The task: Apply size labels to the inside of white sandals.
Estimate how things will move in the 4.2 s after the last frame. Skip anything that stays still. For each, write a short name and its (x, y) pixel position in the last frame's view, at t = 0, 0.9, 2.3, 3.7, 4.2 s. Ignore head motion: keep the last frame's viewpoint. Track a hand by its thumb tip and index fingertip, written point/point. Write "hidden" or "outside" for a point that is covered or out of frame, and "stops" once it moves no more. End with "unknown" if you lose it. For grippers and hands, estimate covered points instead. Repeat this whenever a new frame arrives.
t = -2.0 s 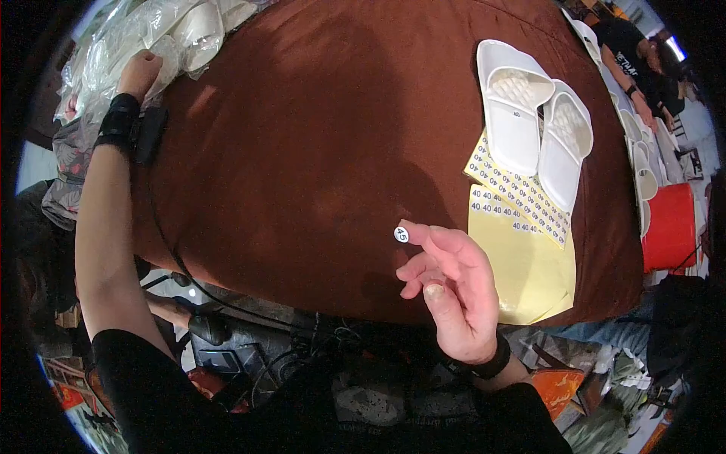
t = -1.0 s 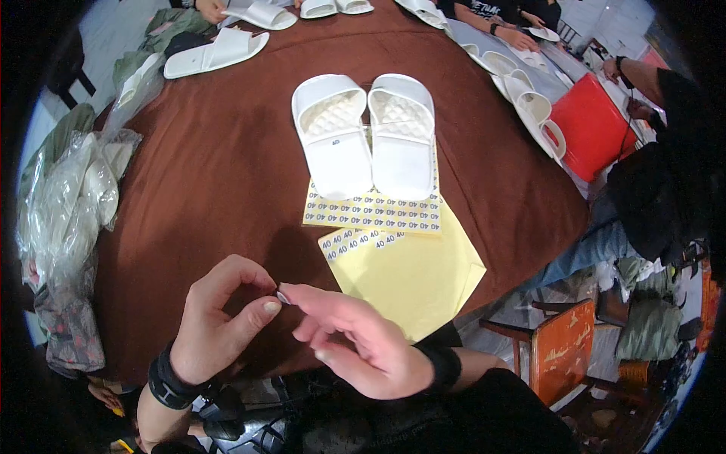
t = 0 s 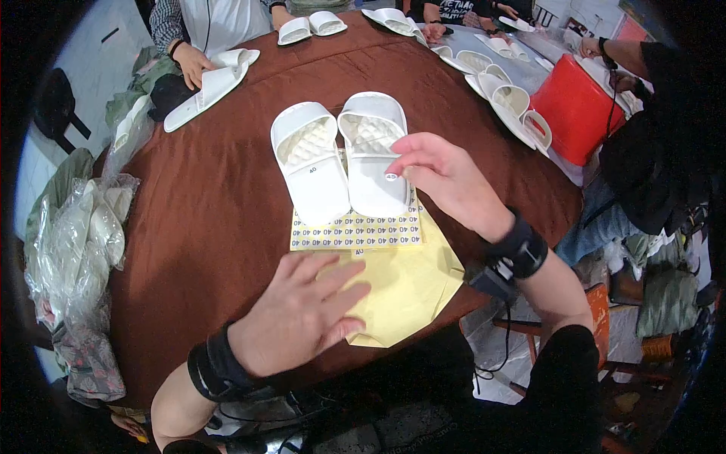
small round size sticker: (391, 175) hidden (369, 165) (381, 179) (381, 179)
clear plastic bag: (95, 236) (95, 236) (95, 236) (92, 246) (76, 239)
left hand: (355, 329)/(365, 291) (368, 174)/(368, 165) (365, 174)/(363, 165) (104, 256)/(95, 251) (47, 236)/(49, 243)
right hand: (407, 173)/(394, 152) (393, 171)/(377, 152) (398, 175)/(381, 166) (426, 162)/(419, 158) (425, 161)/(419, 159)

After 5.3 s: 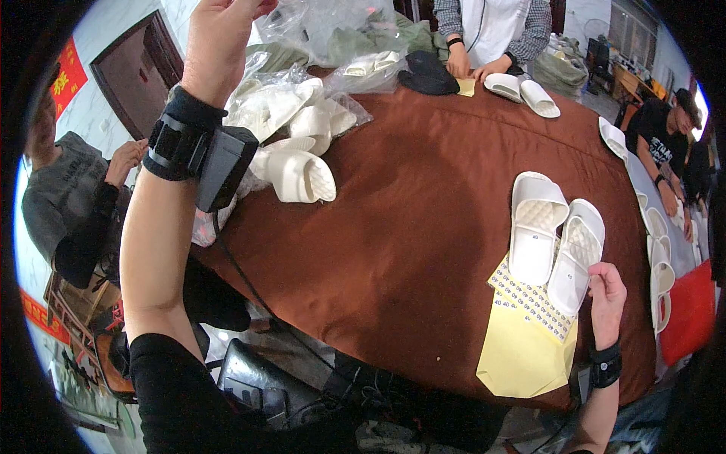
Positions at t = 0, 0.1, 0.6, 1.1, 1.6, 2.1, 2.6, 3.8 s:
clear plastic bag: (323, 28) (309, 27) (210, 97) (204, 117) (203, 113) (195, 135) stops
white left-foot sandal: (295, 175) (295, 175) (295, 175) (295, 175) (295, 175) (302, 176) (305, 176) (332, 246)
white right-foot sandal: (286, 148) (286, 148) (286, 148) (286, 148) (286, 148) (286, 148) hidden (404, 304)
left hand: outside outside (171, 118)/(168, 115) (220, 147)/(219, 147) (220, 135)/(217, 130) (298, 171)/(301, 151) (281, 173)/(280, 162) (337, 252)/(344, 242)
right hand: (595, 276)/(591, 272) (595, 279)/(592, 274) (599, 277)/(595, 272) (604, 281)/(601, 276) (601, 284)/(597, 279) (599, 278)/(595, 274) (602, 265)/(598, 261) (438, 361)/(417, 327)

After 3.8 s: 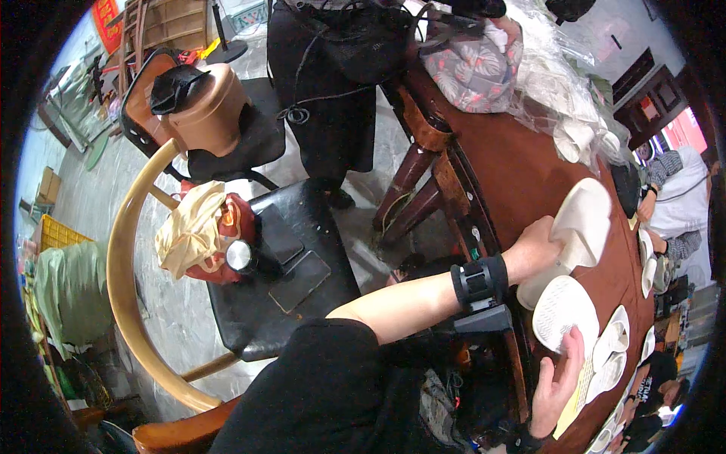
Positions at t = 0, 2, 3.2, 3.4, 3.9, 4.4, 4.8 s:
white left-foot sandal: (571, 238) (553, 243) (558, 247) (558, 246) (545, 243) (550, 255) (532, 262)
white right-foot sandal: (565, 314) (566, 308) (572, 298) (573, 297) (599, 282) (615, 312) (590, 299)
left hand: (562, 242)/(559, 237) (553, 245)/(542, 233) (556, 249)/(547, 238) (555, 250)/(545, 238) (543, 243)/(543, 235) (550, 253)/(555, 239) (517, 250)/(538, 228)
right hand: (551, 367)/(569, 336) (609, 445)/(638, 425) (556, 339)/(586, 299) (560, 336)/(587, 296) (584, 324)/(618, 293) (631, 324)/(645, 294) (560, 329)/(586, 312)

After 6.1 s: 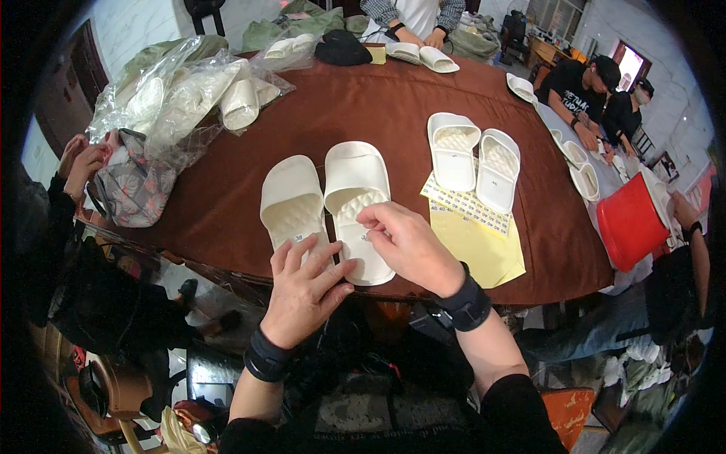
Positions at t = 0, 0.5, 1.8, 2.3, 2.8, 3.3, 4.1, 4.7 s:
left hand: (345, 288)/(351, 263) (348, 290)/(354, 264) (357, 288)/(362, 263) (354, 283)/(361, 259) (358, 281)/(364, 260) (368, 270)/(365, 260) stops
right hand: (373, 234)/(365, 218) (375, 240)/(363, 222) (378, 233)/(369, 219) (380, 232)/(374, 215) (385, 232)/(379, 216) (397, 219)/(390, 200) (398, 226)/(391, 209) (409, 217)/(406, 193)

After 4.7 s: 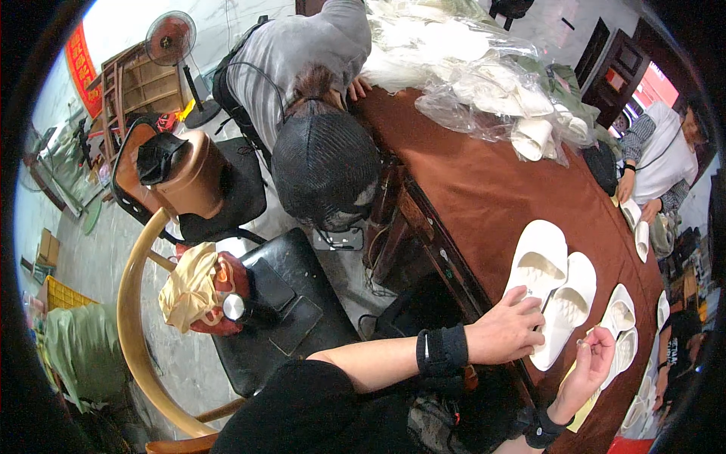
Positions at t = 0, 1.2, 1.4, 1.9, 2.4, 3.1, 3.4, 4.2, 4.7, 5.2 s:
left hand: (530, 351)/(538, 343) (519, 349)/(534, 341) (518, 345)/(535, 336) (500, 341)/(520, 335) (507, 339)/(524, 328) (506, 341)/(527, 327) (506, 338)/(537, 320) stops
right hand: (583, 344)/(594, 328) (568, 319)/(571, 306) (577, 300)/(578, 285) (552, 300)/(549, 290) (556, 307)/(552, 297) (553, 311)/(543, 299) (548, 308)/(538, 299) (548, 306)/(539, 299) (550, 311)/(540, 306) (561, 309)/(552, 304)

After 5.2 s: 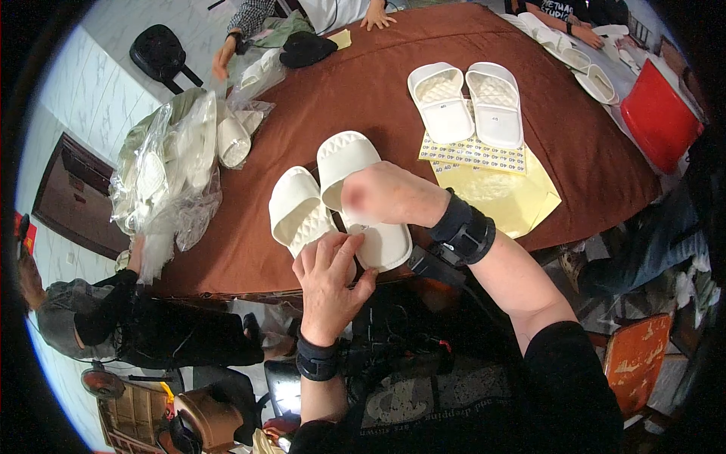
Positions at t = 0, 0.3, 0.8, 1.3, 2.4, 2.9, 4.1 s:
white left-foot sandal: (303, 217) (303, 217) (303, 217) (303, 217) (305, 228) (318, 267) (320, 263)
white right-foot sandal: (362, 200) (362, 200) (362, 200) (361, 204) (338, 167) (351, 218) (348, 222)
left hand: (368, 273)/(358, 238) (367, 274)/(357, 242) (248, 264)/(252, 256) (260, 248)/(258, 245) (265, 239)/(263, 235) (269, 240)/(265, 235) (263, 241)/(259, 236)
right hand: (367, 194)/(359, 202) (370, 212)/(364, 221) (362, 192)/(356, 200) (360, 216)/(350, 210) (318, 212)/(331, 203) (340, 251)/(346, 238) (377, 198)/(376, 184)

